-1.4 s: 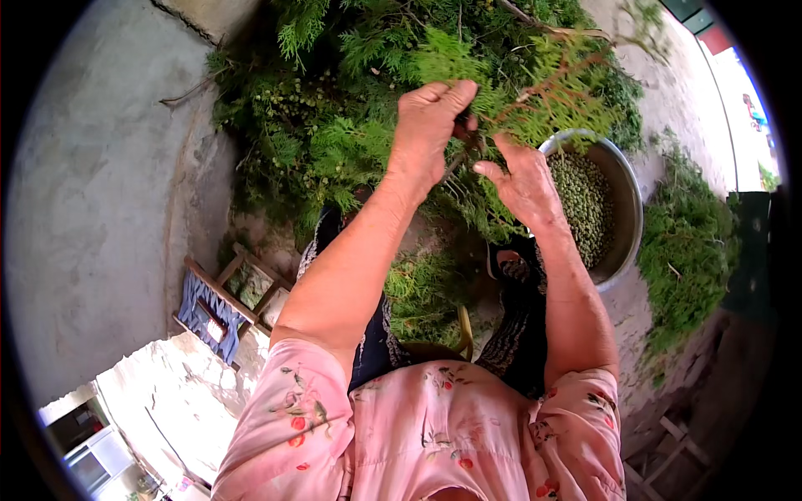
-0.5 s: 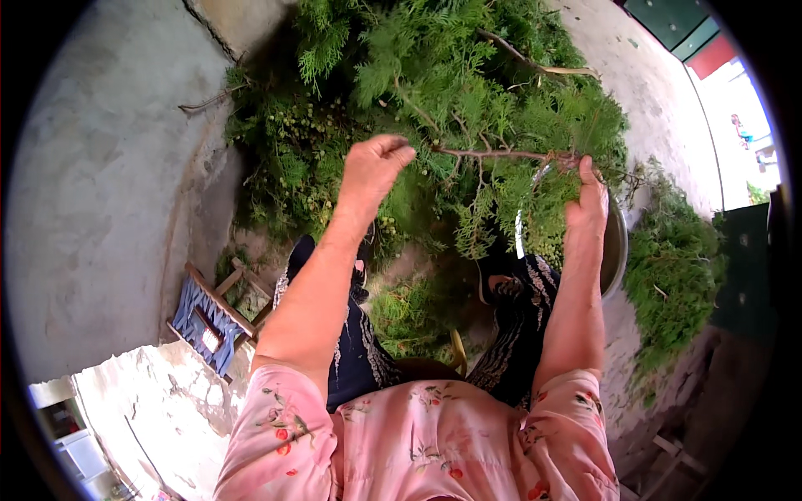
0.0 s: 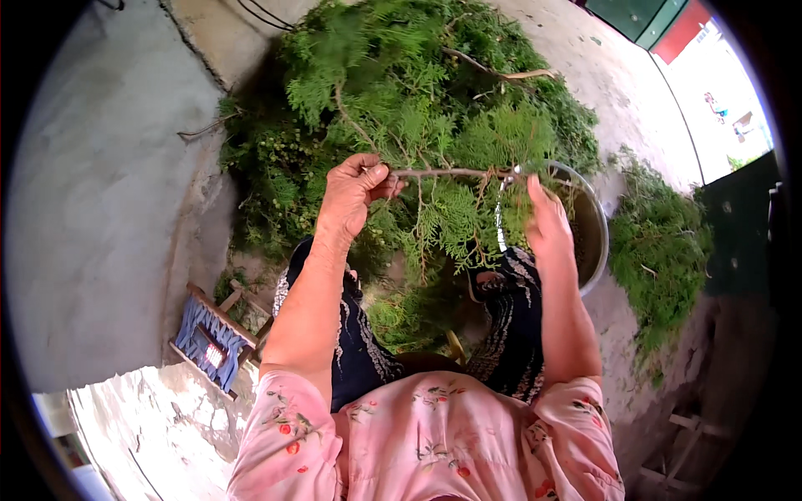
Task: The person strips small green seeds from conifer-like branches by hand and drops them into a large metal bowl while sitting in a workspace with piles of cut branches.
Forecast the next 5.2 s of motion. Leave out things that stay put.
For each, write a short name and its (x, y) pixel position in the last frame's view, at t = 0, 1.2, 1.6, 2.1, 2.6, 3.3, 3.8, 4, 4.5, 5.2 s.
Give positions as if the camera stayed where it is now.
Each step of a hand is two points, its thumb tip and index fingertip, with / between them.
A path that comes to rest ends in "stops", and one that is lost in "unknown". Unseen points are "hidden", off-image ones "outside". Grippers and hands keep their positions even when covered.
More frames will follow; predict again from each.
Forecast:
conifer branch with thin brown stem: (449, 169) (487, 227) (561, 274) (614, 277) (609, 282) (724, 250) hidden hidden hidden hidden
left hand: (382, 165)/(383, 161) (310, 143)/(319, 140) (310, 152)/(317, 149) (375, 153)/(380, 154) (367, 158)/(369, 155) (371, 169)/(374, 170) (360, 149)/(365, 148) (330, 143)/(338, 142) (299, 145)/(306, 142) (288, 166)/(285, 162)
right hand: (534, 178)/(525, 182) (562, 286)/(567, 284) (558, 333)/(551, 330) (596, 335)/(600, 329) (589, 341)/(592, 337) (674, 243)/(672, 239) (601, 211)/(596, 206) (563, 173)/(558, 167) (496, 231)/(492, 225) (481, 261)/(486, 257)

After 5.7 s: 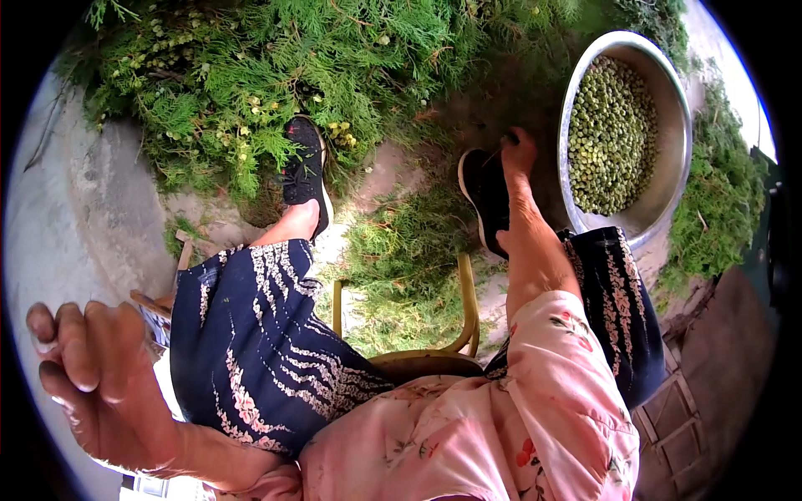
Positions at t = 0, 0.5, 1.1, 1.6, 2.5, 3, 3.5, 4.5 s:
small green seed cluster: (510, 137) (393, 200) (402, 387) (395, 404) (520, 355) (474, 376) (449, 365) hidden
left hand: (52, 371)/(48, 318) (285, 291)/(280, 196) (373, 383)/(366, 372) (382, 411)/(387, 394) (404, 389)/(410, 369) (417, 369)/(410, 359) (446, 387)/(442, 364) (410, 353)/(432, 329)
right hand: (504, 136)/(512, 125) (425, 199)/(399, 165) (405, 407)/(387, 371) (406, 416)/(390, 394) (534, 360)/(529, 341) (480, 381)/(470, 365) (455, 374)/(455, 352) (566, 169)/(562, 165)

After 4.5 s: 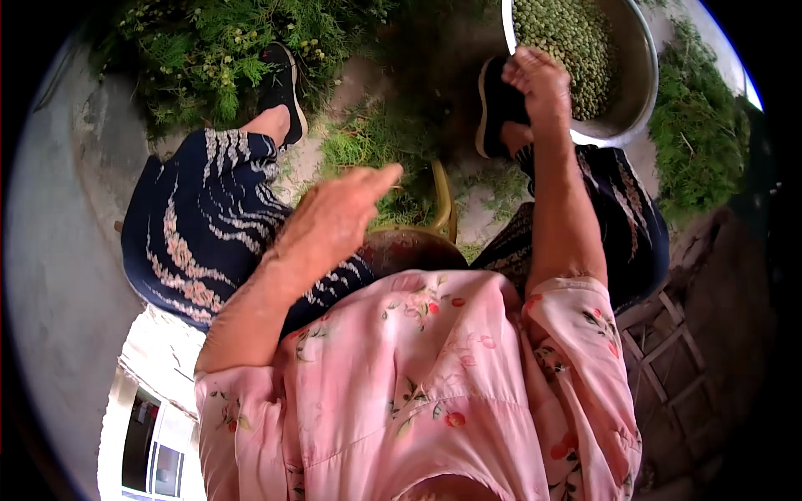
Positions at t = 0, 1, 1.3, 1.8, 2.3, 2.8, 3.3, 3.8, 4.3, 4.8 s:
left hand: (371, 209)/(394, 181) (385, 225)/(406, 190) (385, 223)/(407, 188) (387, 227)/(400, 187) (397, 228)/(403, 188) (390, 230)/(404, 188) (379, 229)/(391, 180) (367, 225)/(378, 180) (357, 227)/(366, 178) (347, 226)/(357, 180)
right hand: (520, 51)/(517, 51) (443, 101)/(446, 95) (445, 55)/(450, 51) (413, 33)/(420, 28) (396, 39)/(402, 32) (511, 9)/outside (355, 94)/(351, 86) (317, 30)/(312, 23) (312, 37)/(311, 31) (299, 44)/(291, 41)

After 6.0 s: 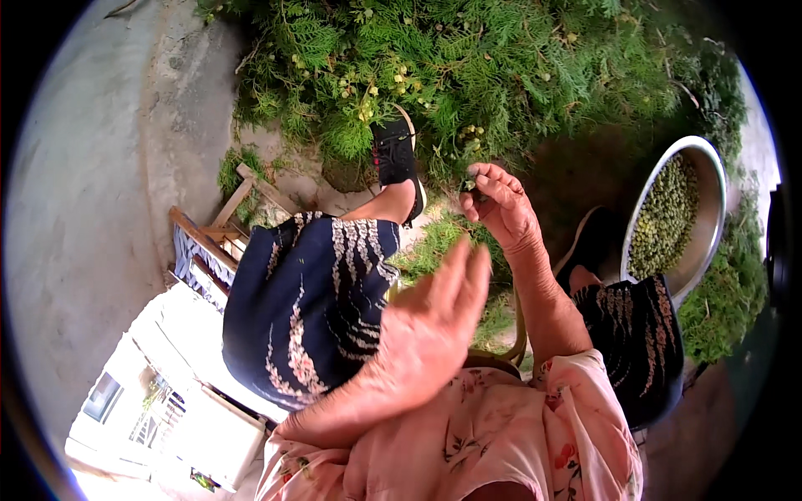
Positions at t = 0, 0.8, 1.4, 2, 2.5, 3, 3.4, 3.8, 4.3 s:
small green seed cluster: (471, 183) (502, 241) hidden hidden hidden hidden hidden hidden hidden
left hand: (462, 304)/(476, 252) (462, 262)/(463, 249) (470, 359)/(481, 347) (519, 353)/(530, 348) (513, 273)/(551, 228) (515, 266)/(561, 212) (528, 224)/(542, 196) (513, 228)/(530, 184) (504, 225)/(511, 188)
right hand: (483, 178)/(471, 170) (517, 224)/(513, 209) (729, 280)/(749, 276) (611, 177)/(613, 162) (584, 60)/(580, 54) outside outside outside (465, 48)/(474, 39)

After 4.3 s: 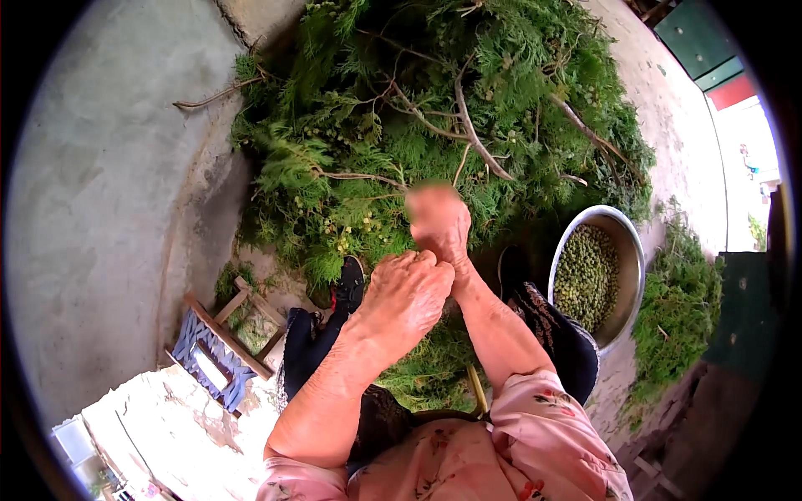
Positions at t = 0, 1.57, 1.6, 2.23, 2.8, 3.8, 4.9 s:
forked conifer branch with seeds: (436, 132) (448, 147) (448, 147) (448, 147) (448, 147) (448, 147) hidden
large conifer branch with thick split stem: (549, 95) (551, 85) (551, 84) (542, 52) (573, 27) (505, 30) (479, 150)
left hand: (439, 289)/(440, 271) (446, 293)/(460, 269) (448, 294)/(462, 270) (446, 300)/(464, 261) (449, 277)/(443, 266) (432, 264)/(431, 258) (498, 225)/(481, 184)
right hand: (415, 204)/(420, 198) (542, 108)/(553, 104) (540, 107)/(551, 104) (568, 93)/(575, 106) (612, 62)/(608, 57) (638, 112)/(633, 91) (502, 277)/(503, 259)

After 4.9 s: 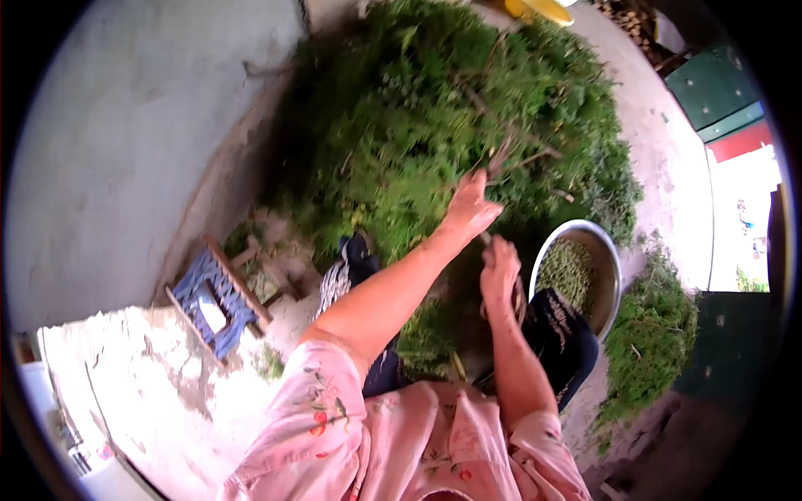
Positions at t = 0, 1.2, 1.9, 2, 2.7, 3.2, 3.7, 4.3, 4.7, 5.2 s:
large conifer branch with thick split stem: (482, 144) (467, 167) stops
small conifer sprig with green seeds: hidden hidden hidden hidden hidden (422, 241) (416, 261) (445, 307) (462, 340) (473, 328)
left hand: (491, 202)/(481, 170) (289, 147)/(295, 140) (295, 150)/(303, 143) (296, 150)/(305, 141) (293, 152)/(299, 141) (278, 160)/(288, 150) (315, 152)/(322, 147) (411, 270)/(446, 251) (445, 336)/(454, 317) (456, 326)/(458, 321)
right hand: (490, 251)/(492, 235) (371, 250)/(372, 255) (378, 230)/(377, 229) (379, 235)/(379, 233) (395, 164)/(396, 155) (422, 245)/(426, 247) (409, 271)/(411, 271) (442, 332)/(439, 319) (478, 338)/(475, 320) (470, 330)/(479, 317)

